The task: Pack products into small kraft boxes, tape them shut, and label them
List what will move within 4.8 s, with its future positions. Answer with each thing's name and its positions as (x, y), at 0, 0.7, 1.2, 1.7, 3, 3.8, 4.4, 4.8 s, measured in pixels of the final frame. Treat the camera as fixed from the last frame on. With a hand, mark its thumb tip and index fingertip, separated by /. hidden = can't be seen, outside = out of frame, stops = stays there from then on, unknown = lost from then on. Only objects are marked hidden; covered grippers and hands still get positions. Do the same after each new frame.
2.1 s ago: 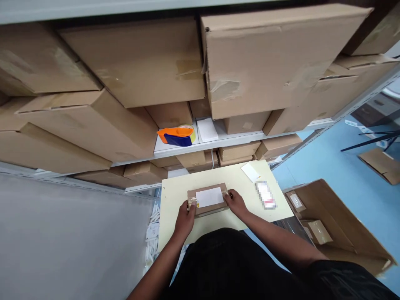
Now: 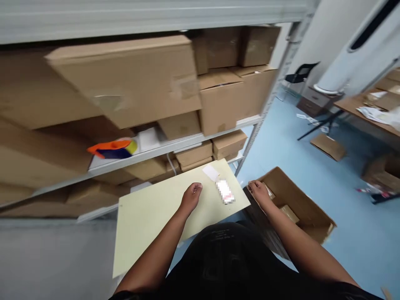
green and white product box: hidden hidden hidden hidden hidden (129, 262) (148, 222) (152, 231)
left hand: (201, 186)/(202, 186) outside outside unknown

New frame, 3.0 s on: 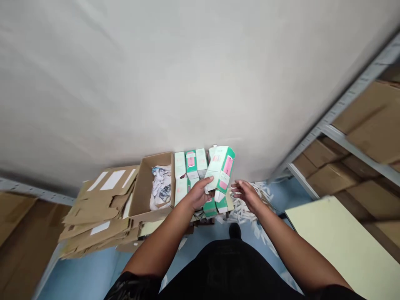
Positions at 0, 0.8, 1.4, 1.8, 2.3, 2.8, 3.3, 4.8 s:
green and white product box: (221, 171) (396, 267) (377, 250) (363, 253) (377, 256) (382, 268) (379, 260) outside
left hand: (213, 177)/(218, 178) (357, 243)/(351, 251) (386, 253)/(385, 243) (360, 238)/(365, 235) (367, 245)/(377, 248) (381, 269)/(375, 256) outside outside
right hand: (239, 182)/(235, 183) (397, 266)/(395, 255) (356, 252)/(371, 249) (343, 253)/(364, 252) (375, 257)/(383, 256) (372, 274)/(387, 261) (369, 264)/(398, 263) outside

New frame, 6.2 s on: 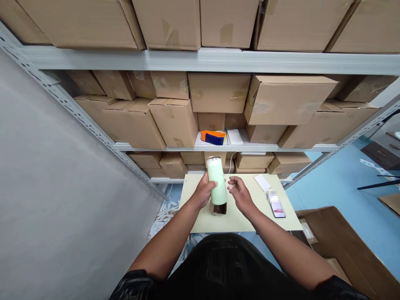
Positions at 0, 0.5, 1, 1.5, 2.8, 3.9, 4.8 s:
green and white product box: (218, 208) (219, 207) (220, 207) (218, 206) (220, 205) (194, 178) (194, 178)
mint green tumbler: (217, 181) (223, 194) (230, 188) (222, 204) hidden hidden hidden
left hand: (218, 183)/(219, 172) (225, 206)/(231, 185) (216, 202)/(211, 195) (213, 204)/(213, 203) (217, 212)/(213, 200) (192, 192)/(188, 183) (212, 211)/(209, 209)
right hand: (229, 184)/(228, 178) (227, 194)/(224, 174) (230, 188)/(238, 174) (223, 212)/(218, 197) (220, 213)/(220, 202) (197, 192)/(202, 184) (238, 195)/(238, 194)

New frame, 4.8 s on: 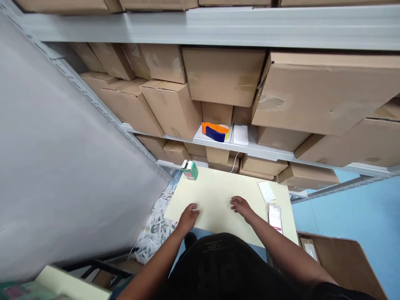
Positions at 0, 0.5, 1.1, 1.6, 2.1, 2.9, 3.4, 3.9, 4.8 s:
orange and blue tape dispenser: (215, 132) (215, 132) (213, 133) (221, 147) (240, 206) (239, 214) (241, 216) (244, 219) (244, 219)
left hand: (198, 210)/(197, 207) (180, 230)/(180, 225) (171, 243)/(172, 239) (186, 229)/(186, 227) (204, 219)/(205, 216) (199, 216)/(200, 214) (184, 239)/(184, 236) outside outside
right hand: (230, 201)/(230, 200) (218, 204)/(218, 203) (213, 138)/(219, 132) (225, 160)/(227, 154) (244, 218)/(241, 213) (240, 226)/(238, 217) (214, 206)/(213, 205) (154, 257)/(159, 251) outside

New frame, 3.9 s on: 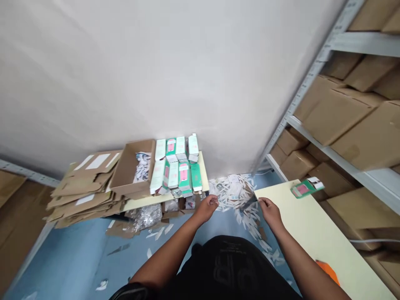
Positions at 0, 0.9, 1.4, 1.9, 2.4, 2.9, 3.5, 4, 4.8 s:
folding kraft box with white patches: (91, 171) (91, 171) (86, 175) (87, 173) (83, 169) (57, 159) (220, 193) (291, 215) (312, 215)
left hand: (219, 203)/(218, 199) (138, 191)/(140, 189) (78, 188)/(76, 194) (80, 189)/(80, 192) (72, 177)/(73, 178) (23, 182)/(33, 176) (190, 188)/(197, 181) (263, 188)/(266, 184) (303, 201)/(306, 196)
right hand: (260, 200)/(257, 200) (175, 170)/(178, 172) (154, 175)/(158, 177) (128, 187)/(136, 188) (132, 189)/(139, 191) (140, 188)/(147, 187) (258, 197)/(261, 189) (327, 248)/(330, 246) (333, 238)/(334, 245)

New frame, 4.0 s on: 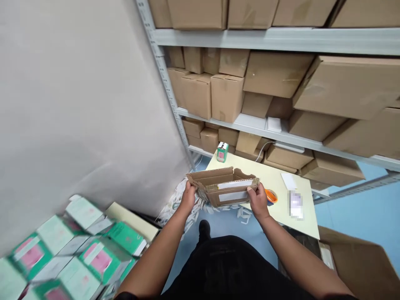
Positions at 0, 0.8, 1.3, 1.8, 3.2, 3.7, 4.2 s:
orange and blue tape dispenser: (271, 197) (271, 197) (271, 197) (271, 197) (263, 190) (243, 167) (238, 168)
folding kraft box with white patches: (224, 187) (235, 170) (238, 167) (238, 170) (233, 174) (232, 173) (231, 167)
left hand: (196, 187)/(197, 180) (227, 165)/(227, 161) (225, 164)/(229, 159) (226, 164)/(228, 165) (224, 171)/(229, 168) (226, 172)/(231, 169) (229, 157)/(233, 162)
right hand: (249, 187)/(250, 183) (250, 174)/(253, 176) (255, 172)/(252, 175) (252, 177)/(253, 174) (264, 192)/(266, 194) (247, 166)/(245, 170) (240, 165)/(241, 170)

